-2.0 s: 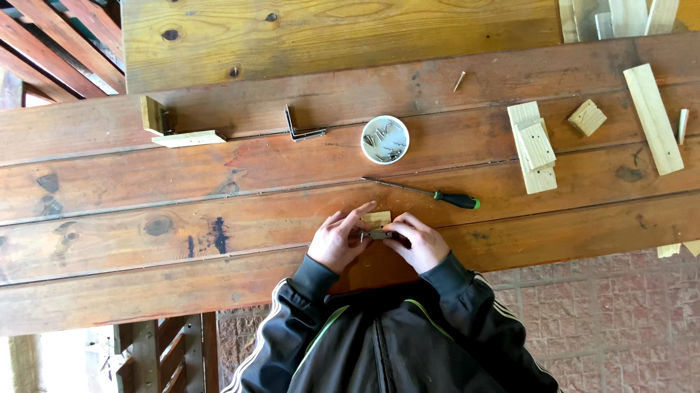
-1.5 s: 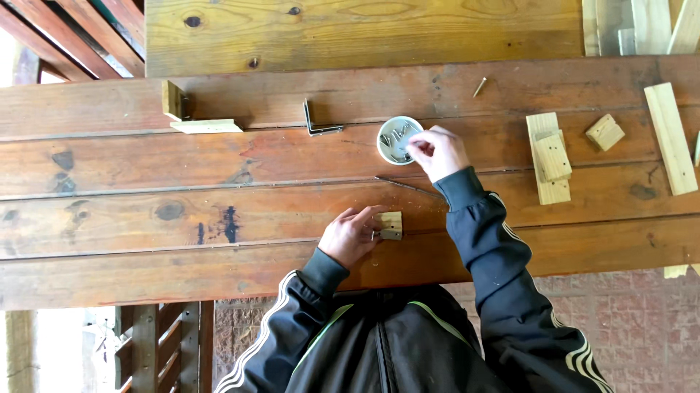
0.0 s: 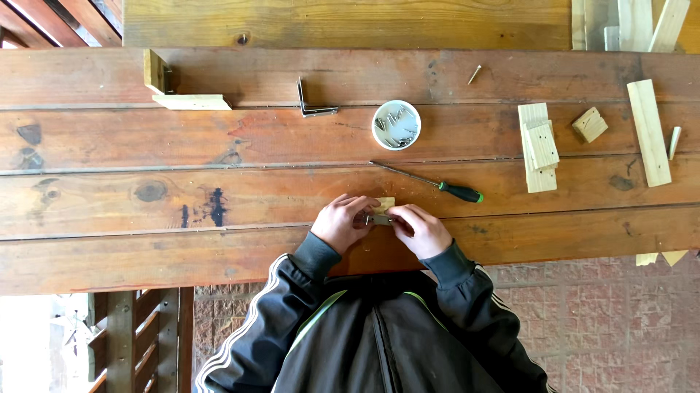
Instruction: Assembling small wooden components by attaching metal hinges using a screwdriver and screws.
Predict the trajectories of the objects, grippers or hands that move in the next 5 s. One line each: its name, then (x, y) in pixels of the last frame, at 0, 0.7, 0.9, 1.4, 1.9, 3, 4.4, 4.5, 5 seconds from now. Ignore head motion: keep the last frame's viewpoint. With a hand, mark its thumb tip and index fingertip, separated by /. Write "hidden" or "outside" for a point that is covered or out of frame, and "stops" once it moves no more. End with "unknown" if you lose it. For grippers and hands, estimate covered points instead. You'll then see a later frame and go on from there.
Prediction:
screwdriver with black and green handle: (441, 186) (441, 186) (441, 186) (441, 186) (441, 186) (443, 186) (451, 252) (445, 250) (432, 256)
small metal screw: (390, 221) (387, 220) (388, 221) (388, 224) (390, 224) (392, 225) (394, 234) (392, 234) (384, 236)
right hand: (393, 223)/(389, 214) (393, 224)/(388, 221) (391, 224)/(390, 221) (391, 229)/(389, 226) (392, 229)/(391, 223) (449, 200)/(457, 178) (460, 249)/(471, 236) (457, 247)/(468, 233) (444, 251)/(456, 237)

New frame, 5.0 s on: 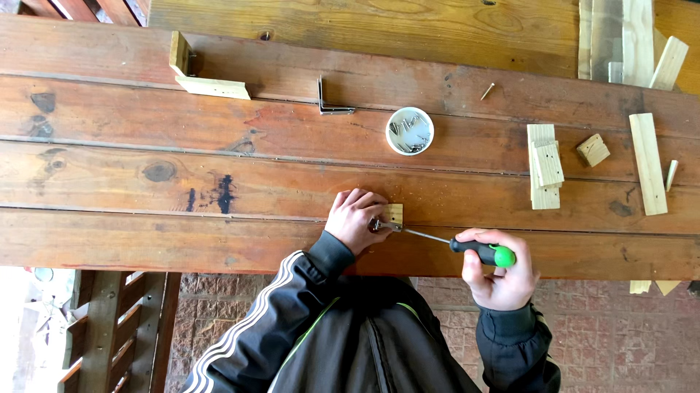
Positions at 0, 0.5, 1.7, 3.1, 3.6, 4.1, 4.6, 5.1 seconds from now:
screwdriver with black and green handle: (453, 245) (440, 244) (434, 252) (455, 234) (433, 242) (431, 239) (433, 244) (420, 241)
left hand: (387, 231)/(381, 222) (387, 230)/(380, 222) (387, 230)/(381, 220) (398, 229)/(398, 223) stops
right hand: (460, 246)/(472, 233) (440, 245)/(449, 230) (461, 278)/(427, 271) (469, 240)/(471, 224) (456, 258)/(444, 239) (432, 247)/(443, 230) (448, 264)/(453, 237) (460, 264)/(429, 247)

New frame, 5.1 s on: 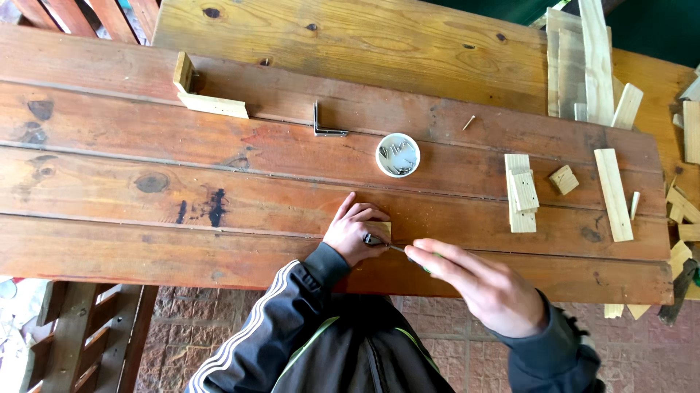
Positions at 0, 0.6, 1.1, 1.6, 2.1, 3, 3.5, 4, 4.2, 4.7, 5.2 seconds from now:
screwdriver with black and green handle: (409, 253) (440, 250) (433, 257) (425, 247) (422, 252) (426, 250) (423, 248) (430, 247) (427, 247) (426, 250) (431, 245)
right hand: (447, 277)/(418, 259) (463, 266)/(467, 239) (454, 280)/(454, 247) (433, 266)/(445, 240) (426, 276)/(441, 238) (438, 264)/(451, 235) (432, 267)/(457, 250) (436, 261)/(457, 235) (449, 268)/(440, 254) (447, 268)/(437, 245) (440, 259)/(456, 234)

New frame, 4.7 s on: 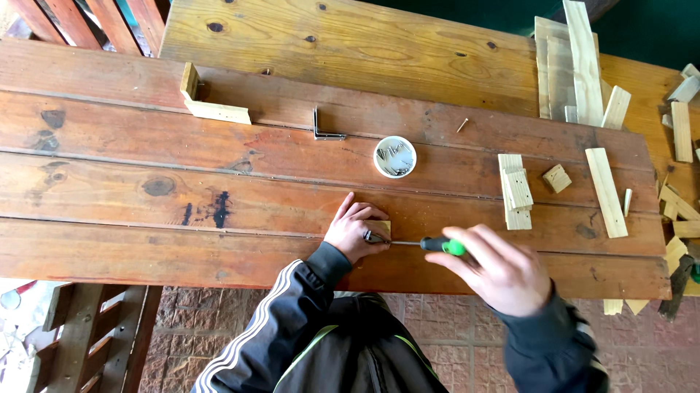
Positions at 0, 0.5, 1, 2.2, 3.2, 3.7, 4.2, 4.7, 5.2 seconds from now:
right hand: (444, 261)/(434, 238) (437, 252)/(451, 227) (452, 264)/(432, 266) (430, 242)/(450, 221) (430, 249)/(433, 235) (451, 250)/(435, 242) (450, 252)/(438, 245) (443, 251)/(434, 225) (449, 258)/(443, 238)

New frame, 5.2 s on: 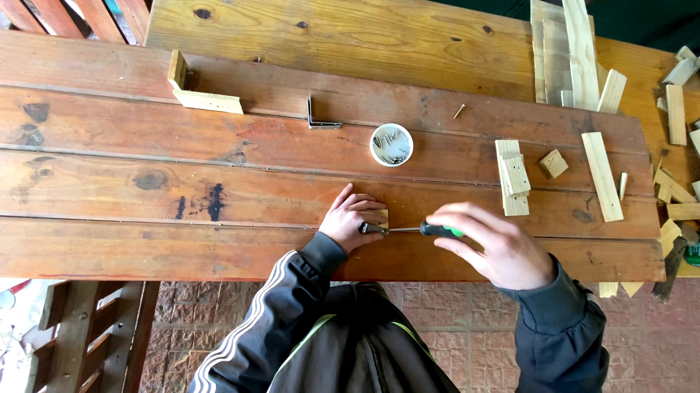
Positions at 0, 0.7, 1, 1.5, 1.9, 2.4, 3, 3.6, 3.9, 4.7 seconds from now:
screwdriver with black and green handle: (423, 228) (478, 230) (455, 235) (450, 230) (451, 228) hidden hidden (454, 226) stops
left hand: (382, 237)/(386, 222) (363, 240)/(360, 218) (360, 237)/(359, 225) (366, 233)/(363, 225) (364, 240)/(369, 215) (364, 240)/(362, 217) (362, 243)/(361, 213) (360, 240)/(364, 205) (361, 235)/(365, 212) (366, 235)/(363, 221)
right hand: (447, 245)/(441, 225) (485, 248)/(500, 243) (454, 250)/(468, 245) (450, 246)/(456, 234) (442, 231)/(453, 213) (391, 146)/(390, 142) (387, 139)/(388, 136) (381, 227)/(381, 221) (374, 230)/(375, 224) (371, 230)/(373, 223)

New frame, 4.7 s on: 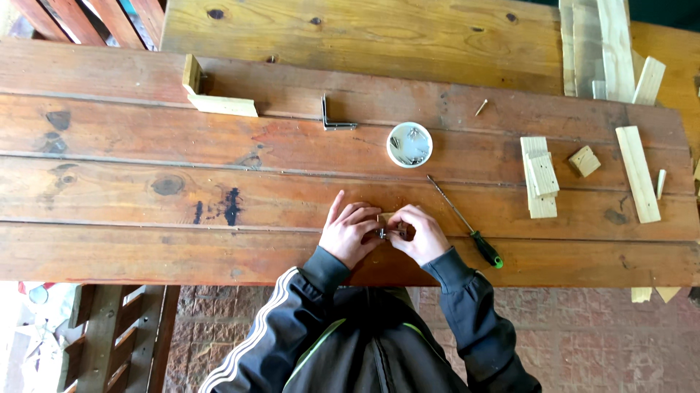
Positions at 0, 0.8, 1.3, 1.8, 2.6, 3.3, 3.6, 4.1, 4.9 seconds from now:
screwdriver with black and green handle: (475, 234) (475, 234) (475, 234) (475, 234) (475, 234) (475, 234) (475, 234) (509, 235) (430, 227)
left hand: (382, 240)/(379, 226) (381, 242)/(385, 229) (384, 238)/(383, 232) (382, 244)/(384, 225) (382, 250)/(384, 211) (385, 239)/(380, 228) stops
right hand: (388, 236)/(389, 228) (391, 242)/(394, 234) (392, 243)/(392, 230) (391, 240)/(391, 234) (388, 243)/(389, 241) (399, 236)/(401, 228) (468, 249)/(486, 229) (526, 239)/(549, 226) (441, 226)/(446, 194)

